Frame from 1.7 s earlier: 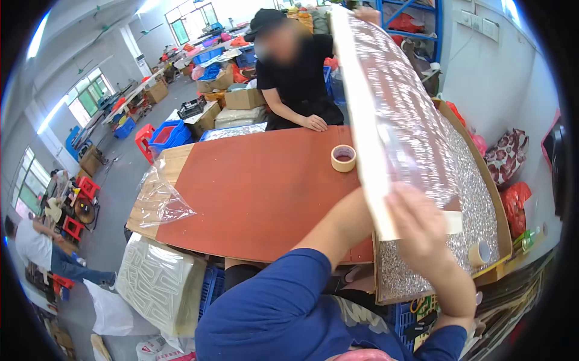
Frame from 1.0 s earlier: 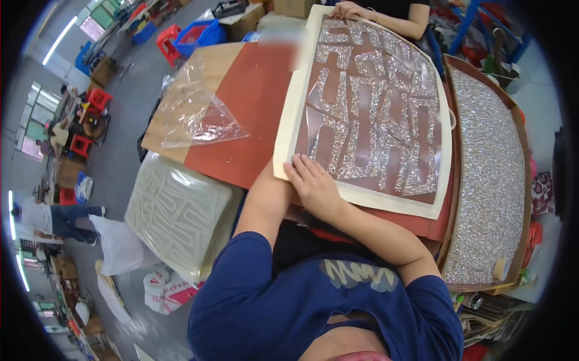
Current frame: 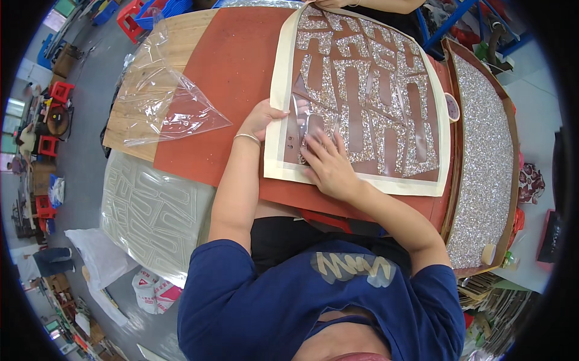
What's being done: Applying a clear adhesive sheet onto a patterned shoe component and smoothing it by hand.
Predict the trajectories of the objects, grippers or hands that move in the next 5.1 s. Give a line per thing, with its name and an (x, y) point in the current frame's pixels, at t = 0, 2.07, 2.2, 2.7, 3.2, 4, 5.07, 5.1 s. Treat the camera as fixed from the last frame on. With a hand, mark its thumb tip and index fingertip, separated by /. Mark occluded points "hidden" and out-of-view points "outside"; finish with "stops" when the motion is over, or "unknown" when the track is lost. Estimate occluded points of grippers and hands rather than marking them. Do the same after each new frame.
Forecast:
tape-bordered rhinestone pattern sheet: (364, 101) (374, 100) (375, 102) (380, 105) (377, 100) (381, 104) (383, 96) (384, 96)
left hand: (287, 113)/(298, 98) (297, 159)/(298, 145) (293, 157)/(296, 144) (282, 151)/(286, 142) (262, 147)/(255, 158) (296, 162)/(285, 144) (287, 80)/(282, 75) (289, 78)/(285, 73)
right hand: (308, 171)/(307, 150) (325, 149)/(301, 144) (324, 145)/(308, 141) (340, 151)/(324, 141) (325, 161)/(312, 153) (323, 166)/(307, 155) stops

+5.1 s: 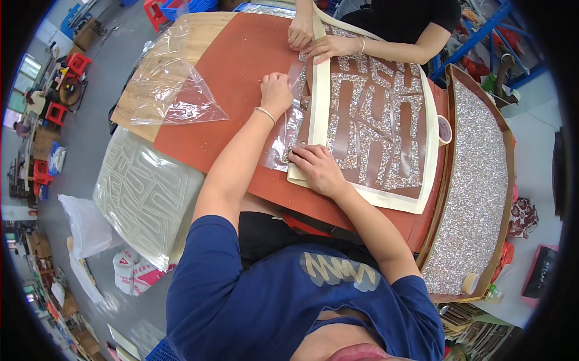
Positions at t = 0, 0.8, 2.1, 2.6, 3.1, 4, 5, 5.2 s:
tape-bordered rhinestone pattern sheet: (375, 110) (376, 111) (377, 110) (374, 112) (364, 120) (372, 119) (379, 118) (373, 114)
narrow clear film strip: (288, 122) (285, 119) (278, 114) (271, 112) (266, 116) (275, 118) (286, 114) (284, 115)
left hand: (290, 84)/(288, 79) (284, 83)/(283, 81) (284, 63)/(276, 60) (286, 69)/(286, 65) (275, 87)/(273, 87) (282, 88)/(278, 86) (280, 128)/(277, 123) (275, 146)/(270, 142)
right hand: (305, 170)/(294, 155) (307, 170)/(295, 156) (305, 173)/(295, 159) (303, 173)/(292, 158) (289, 178)/(283, 162) (296, 175)/(288, 160) (302, 174)/(292, 158) (303, 172)/(291, 157)

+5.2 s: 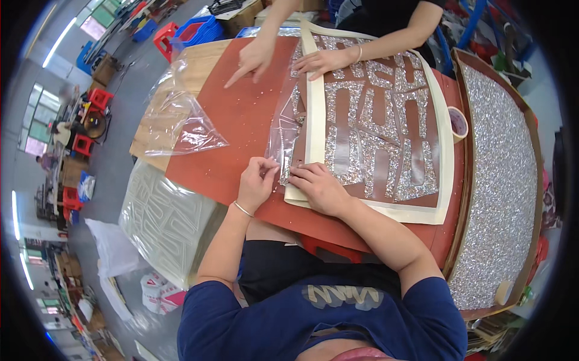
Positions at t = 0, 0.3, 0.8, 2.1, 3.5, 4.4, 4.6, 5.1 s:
tape-bordered rhinestone pattern sheet: (373, 119) (371, 122) (378, 133) (352, 138) (348, 137) (340, 130) (336, 128) (353, 117)
narrow clear film strip: (282, 135) (281, 144) (274, 175) (217, 244) (242, 243) (264, 201) (270, 186) (284, 186)
left hand: (275, 168)/(270, 165) (272, 189)/(267, 186) (262, 225)/(245, 213) (213, 273)/(209, 270) (237, 243)/(231, 249) (267, 173)/(256, 191) (275, 167)/(267, 179) (279, 170)/(273, 173)
right hand: (306, 192)/(292, 178) (308, 186)/(297, 174) (305, 202)/(299, 180) (296, 191)/(297, 157) (286, 181)/(284, 165) (285, 181)/(284, 170) (287, 176)/(283, 163) (311, 167)/(307, 149)

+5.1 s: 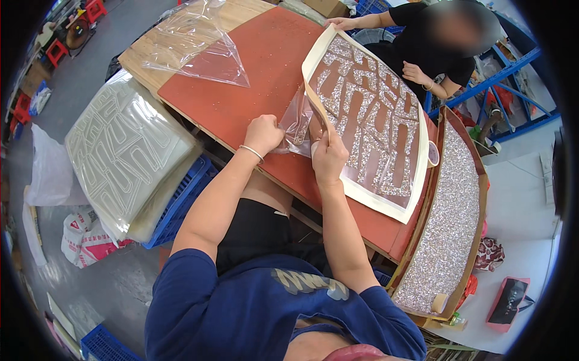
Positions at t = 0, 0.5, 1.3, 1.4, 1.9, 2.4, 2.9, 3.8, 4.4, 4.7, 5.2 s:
tape-bordered rhinestone pattern sheet: (373, 113) (362, 115) (364, 119) (360, 116) (362, 120) (367, 120) (356, 127) (389, 105) stops
narrow clear film strip: (280, 149) (261, 154) hidden hidden hidden hidden hidden hidden hidden hidden (60, 98)
left hand: (282, 131)/(274, 132) (269, 132)/(258, 133) (275, 142)/(277, 139) (276, 145)/(277, 141) (270, 114)/(270, 137) (266, 137)/(268, 140) (269, 139)/(255, 137) (226, 106)/(247, 114) (339, 151)/(360, 141) (301, 199)/(301, 170) (68, 98)/(51, 98)
right hand: (320, 138)/(326, 121) (291, 154)/(288, 131) (289, 157)/(295, 137) (289, 157)/(294, 138) (291, 161)/(292, 142) (287, 167)/(296, 153) (281, 168)/(290, 133) (260, 157)/(273, 120) (347, 161)/(365, 127) (298, 149)/(310, 111) (285, 197)/(283, 186)

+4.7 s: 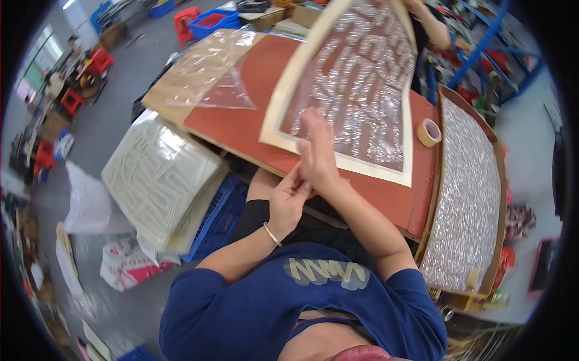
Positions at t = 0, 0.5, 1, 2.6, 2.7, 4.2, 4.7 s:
masking tape roll: (474, 279) hidden hidden (484, 260) (486, 254) (491, 210) (479, 246)
left hand: (310, 180)/(309, 160) (118, 125)/(102, 124) (159, 70)/(157, 64) (452, 231)/(460, 219) (450, 233)/(458, 221) (440, 238)/(454, 229) (440, 237)/(453, 228)
right hand: (300, 141)/(306, 113) (306, 193)/(303, 183) (307, 195)/(305, 189) (483, 252)/(489, 258) (483, 247)/(489, 252) (486, 207)/(495, 207) (477, 245)/(488, 243)

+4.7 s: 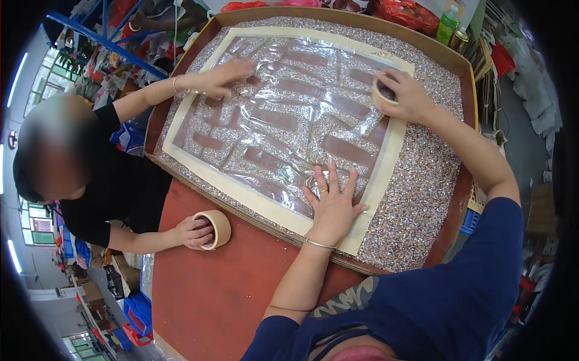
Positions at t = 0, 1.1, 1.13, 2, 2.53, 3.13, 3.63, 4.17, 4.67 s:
tape-bordered rhinestone pattern sheet: (288, 122) (288, 122) (288, 122) (288, 122) (288, 122) (296, 114) (293, 106) (288, 18) outside
masking tape roll: (386, 93) (381, 128) (386, 110) (315, 49) (363, 133) (450, 109) stops
right hand: (384, 96)/(381, 66) (382, 124)/(376, 98) (384, 125)/(379, 102) (307, 60)/(310, 45) (362, 147)/(357, 119) (411, 79)/(423, 74) (408, 48)/(412, 49) unknown

